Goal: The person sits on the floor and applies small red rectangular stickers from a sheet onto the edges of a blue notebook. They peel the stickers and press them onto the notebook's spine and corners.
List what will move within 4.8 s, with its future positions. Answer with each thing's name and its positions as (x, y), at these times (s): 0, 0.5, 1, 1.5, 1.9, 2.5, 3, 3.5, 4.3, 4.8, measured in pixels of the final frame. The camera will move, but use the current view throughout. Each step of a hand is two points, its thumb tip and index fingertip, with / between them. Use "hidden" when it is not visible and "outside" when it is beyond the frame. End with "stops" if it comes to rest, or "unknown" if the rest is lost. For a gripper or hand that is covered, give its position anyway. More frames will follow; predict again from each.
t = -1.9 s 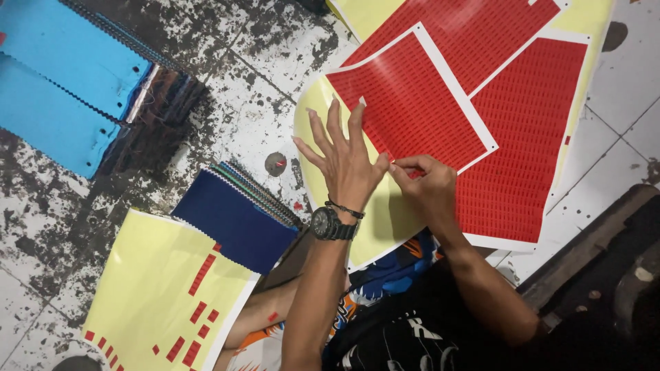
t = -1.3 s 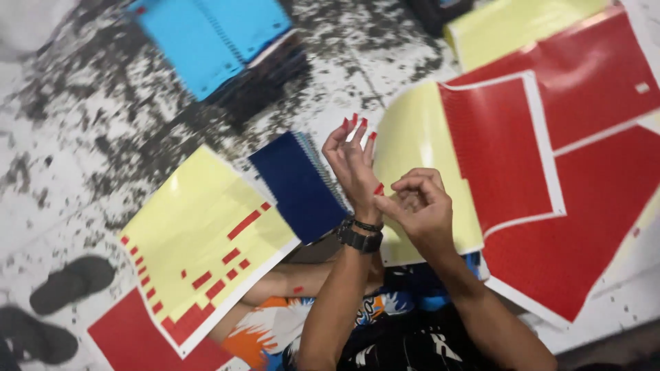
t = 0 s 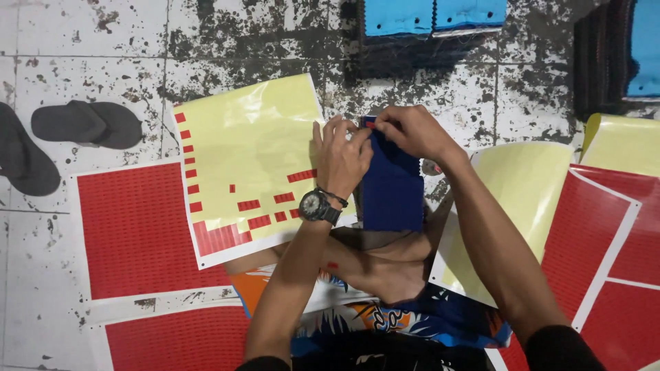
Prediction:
left hand: (366, 141)/(367, 133) (365, 142)/(368, 127) (353, 138)/(356, 115) (356, 139)/(363, 111) (363, 141)/(365, 108) (358, 140)/(357, 108) (355, 142)/(366, 129) (349, 138)/(356, 114) (355, 134)/(363, 111) (367, 138)/(364, 132)

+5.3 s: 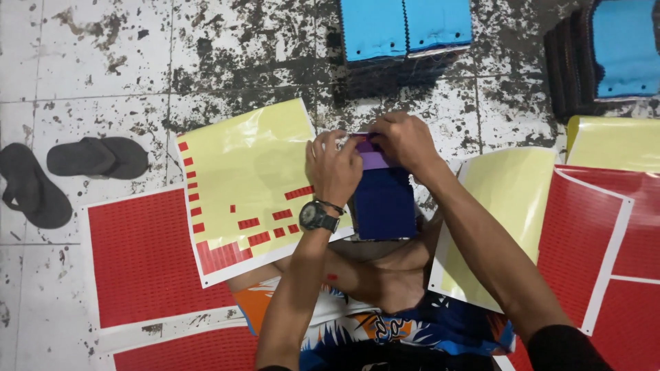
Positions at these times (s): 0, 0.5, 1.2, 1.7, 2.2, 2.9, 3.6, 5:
small red sticker: hidden (335, 176) (343, 178) hidden hidden (341, 174) (362, 147) hidden
left hand: (350, 153)/(356, 141) (337, 145)/(339, 128) (344, 143)/(349, 132) (358, 154)/(357, 152) (358, 156)/(358, 143) (342, 132)/(342, 124) (322, 130)/(335, 124) (339, 131)/(342, 123)
right hand: (375, 139)/(374, 131) (369, 153)/(368, 148) (372, 155)/(368, 154) (366, 142)/(365, 144) (360, 146)/(370, 147) (369, 178)/(371, 166) (371, 151)/(368, 151) (375, 154)/(378, 155)

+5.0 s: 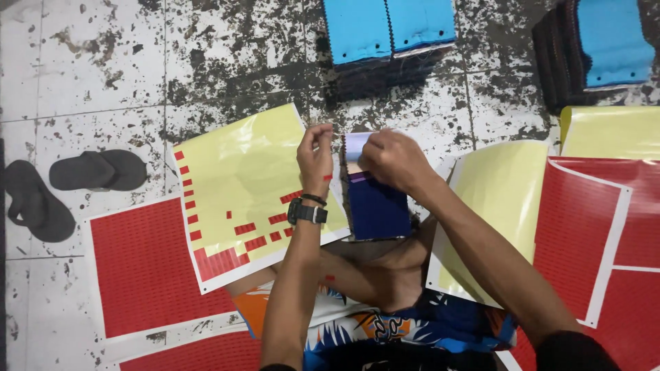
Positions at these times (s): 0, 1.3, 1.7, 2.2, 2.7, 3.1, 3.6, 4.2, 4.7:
small red sticker: (327, 178) (353, 140) (352, 141) hidden hidden hidden hidden hidden hidden
left hand: (329, 133)/(332, 124) (348, 156)/(351, 146) (351, 156)/(351, 145) (346, 144)/(360, 148) (345, 137)/(353, 149) (343, 134)/(347, 135) (337, 134)/(356, 139) (355, 163)/(361, 157) (361, 154)/(364, 144)
right hand: (366, 154)/(370, 154) (360, 144)/(360, 147) (373, 138)/(367, 130) (380, 165)/(380, 160) (372, 161)/(365, 144) (373, 154)/(363, 138) (381, 166)/(373, 160) (382, 253)/(378, 233) (442, 216)/(448, 184)

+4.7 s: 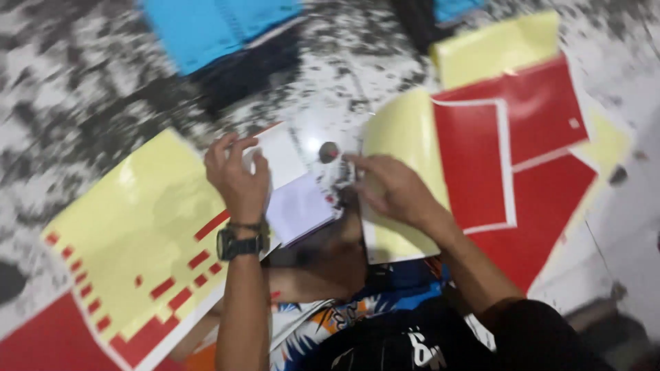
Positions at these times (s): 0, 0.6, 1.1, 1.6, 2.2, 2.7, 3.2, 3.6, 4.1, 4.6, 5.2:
half-peeled red sticker sheet with yellow backing: (438, 175) (452, 172) (447, 177) (454, 175) (450, 175) (453, 171) (442, 173) stops
left hand: (257, 156)/(255, 145) (438, 199)/(445, 171) (428, 208)/(440, 184) (442, 203)/(438, 185) (433, 189)/(451, 169) (445, 186)/(431, 150) (433, 172)/(445, 126) (429, 174)/(440, 129) stops
right hand: (355, 187)/(347, 156) (444, 188)/(438, 182) (429, 198)/(435, 195) (439, 201)/(443, 190) (426, 194)/(434, 189) (435, 206)/(436, 188) (423, 193)/(431, 183) (426, 193)/(433, 188) (426, 194)/(433, 188) (428, 193)/(433, 187) (427, 188)/(434, 183)

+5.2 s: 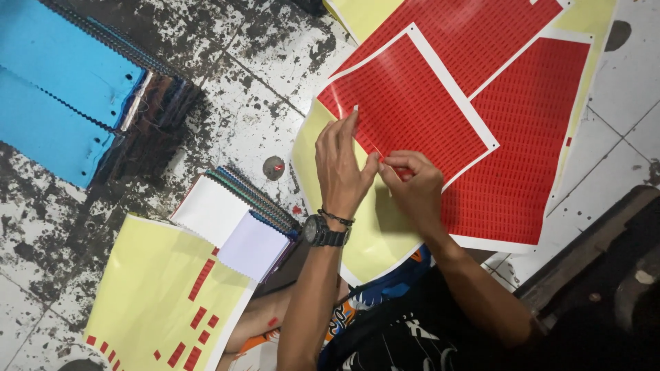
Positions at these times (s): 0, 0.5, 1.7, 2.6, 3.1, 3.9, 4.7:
left hand: (375, 155)/(355, 112) (373, 148)/(354, 114) (367, 162)/(335, 138) (364, 152)/(339, 113) (369, 154)/(338, 113) (360, 144)/(334, 97) (362, 141)/(331, 95)
right hand: (379, 168)/(386, 159) (409, 151)/(401, 150) (383, 155)/(381, 153) (377, 163)/(385, 150) (383, 166)/(387, 146) (373, 157)/(375, 151) (369, 156)/(375, 143)

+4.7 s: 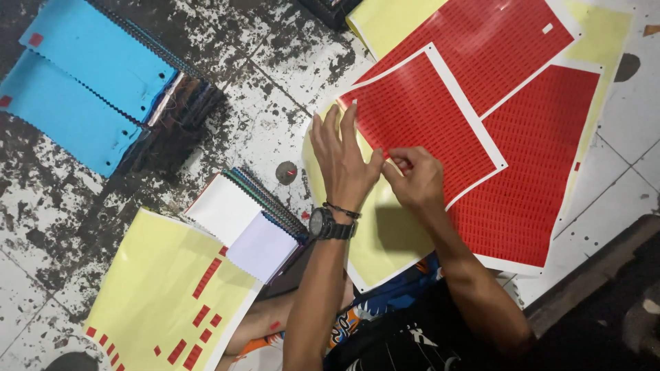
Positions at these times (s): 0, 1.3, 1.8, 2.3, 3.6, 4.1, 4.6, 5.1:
fabric swatch book with navy cover: (245, 228) (245, 228) (245, 228) (245, 228) (243, 237) (258, 224) (259, 223) (251, 230)
small red sticker: hidden (213, 225) (204, 210) hidden hidden hidden hidden hidden
small red sticker: hidden (189, 218) hidden hidden (197, 219) (214, 201) hidden hidden
left hand: (378, 151)/(353, 105) (186, 233)/(211, 220) (208, 226)/(207, 221) (216, 221)/(207, 210) (197, 235)/(175, 214) (205, 226)/(207, 217) (204, 219)/(208, 215) (188, 243)/(165, 227)
right hand: (384, 167)/(390, 154) (223, 223)/(221, 221) (211, 210)/(212, 209) (218, 202)/(223, 201) (214, 214)/(210, 210) (222, 201)/(223, 198) (222, 190)/(211, 185) (215, 191)/(217, 192)

